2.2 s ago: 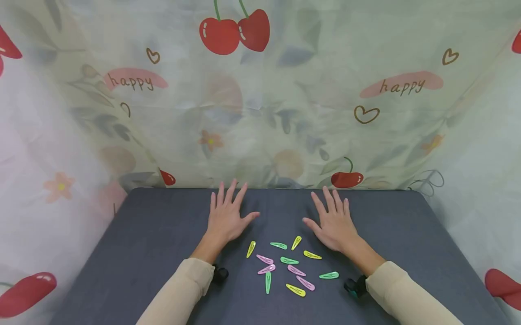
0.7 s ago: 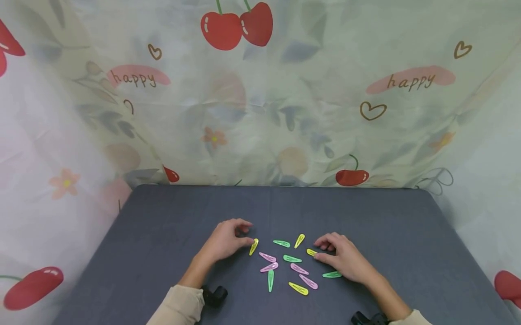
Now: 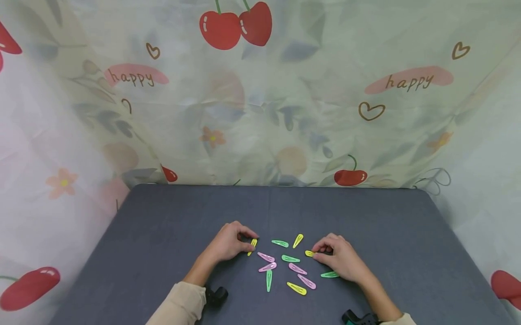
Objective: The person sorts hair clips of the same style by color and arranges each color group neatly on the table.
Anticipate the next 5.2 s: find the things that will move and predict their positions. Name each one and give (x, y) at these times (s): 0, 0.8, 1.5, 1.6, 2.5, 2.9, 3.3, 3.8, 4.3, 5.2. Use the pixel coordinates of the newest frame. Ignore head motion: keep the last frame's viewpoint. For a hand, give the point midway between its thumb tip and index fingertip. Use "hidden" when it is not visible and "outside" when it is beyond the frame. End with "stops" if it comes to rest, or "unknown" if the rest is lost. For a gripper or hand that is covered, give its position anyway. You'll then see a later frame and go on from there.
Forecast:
yellow snap hair clip: (252, 246) (251, 236) (250, 203) stops
yellow snap hair clip: (313, 255) (313, 255) (313, 255) (313, 255) (313, 255) (313, 255) (314, 254) (316, 250) (315, 238) (275, 213)
left hand: (256, 240) (251, 225) (249, 196) (248, 196) (245, 200) stops
right hand: (311, 251) (311, 251) (311, 251) (311, 251) (311, 251) (311, 251) (316, 251) (319, 247) (316, 234) (277, 210)

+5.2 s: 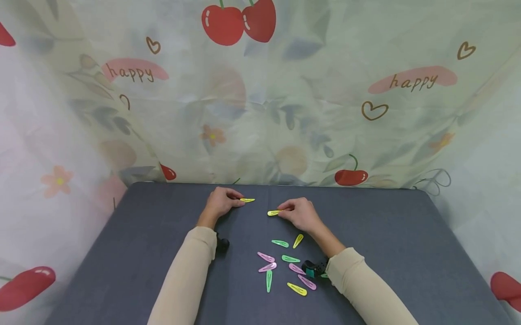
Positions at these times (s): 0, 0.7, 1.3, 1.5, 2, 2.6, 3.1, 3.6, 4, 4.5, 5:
yellow snap hair clip: (275, 213) (249, 215) stops
right hand: (277, 210) (251, 212) (247, 212) (247, 212) (252, 207) (261, 212) (280, 224) (292, 236) (298, 241) (304, 247) (302, 242)

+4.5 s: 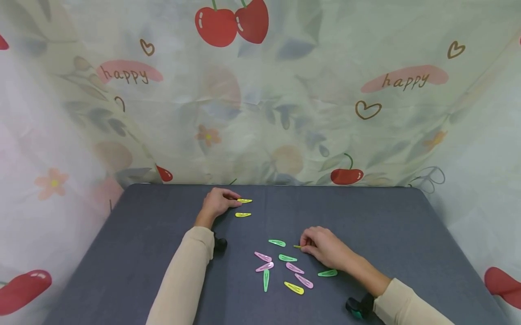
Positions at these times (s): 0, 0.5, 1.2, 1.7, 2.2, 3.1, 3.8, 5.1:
yellow snap hair clip: (300, 246) (299, 244) (297, 223) (282, 206) (276, 196) (272, 201) stops
right hand: (300, 246) (299, 242) (296, 221) (282, 203) (276, 195) (271, 198) (271, 197) (275, 229)

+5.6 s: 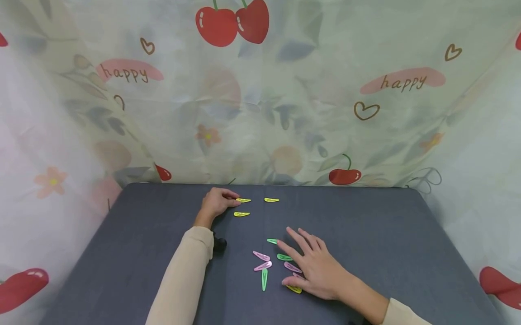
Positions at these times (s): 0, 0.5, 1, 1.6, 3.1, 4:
yellow snap hair clip: (294, 288) (294, 288) (289, 285) hidden (272, 210) (270, 213)
right hand: (279, 257) (280, 273) (283, 282) (279, 278) (273, 207) (271, 211)

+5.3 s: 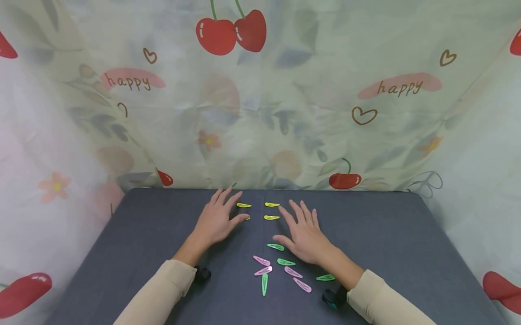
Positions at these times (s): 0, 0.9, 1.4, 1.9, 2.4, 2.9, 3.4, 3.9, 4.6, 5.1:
pink snap hair clip: (303, 284) (303, 284) (303, 284) (303, 284) (301, 284) (300, 285) (299, 285) (297, 286) (301, 283) (323, 223)
left hand: (246, 203) (253, 236) (259, 249) (260, 256) stops
right hand: (277, 219) (292, 257) (296, 272) (298, 281) (299, 281) (297, 279) (296, 281) (294, 280) (302, 276) (322, 223)

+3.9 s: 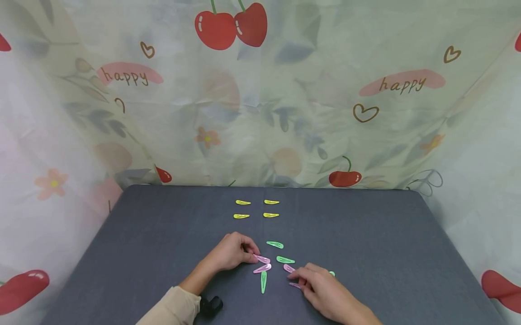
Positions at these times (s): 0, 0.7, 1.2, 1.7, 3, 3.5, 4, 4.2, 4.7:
pink snap hair clip: (296, 284) (301, 282) (323, 222) (333, 205) stops
pink snap hair clip: (262, 259) (262, 259) (262, 259) (262, 259) (264, 260) (262, 241) (275, 231) (282, 225) (299, 204)
left hand: (259, 255) (259, 255) (259, 255) (259, 255) (263, 254) (266, 239) (276, 227) (282, 221) (297, 201)
right hand: (293, 279) (301, 274) (322, 221) (332, 202) stops

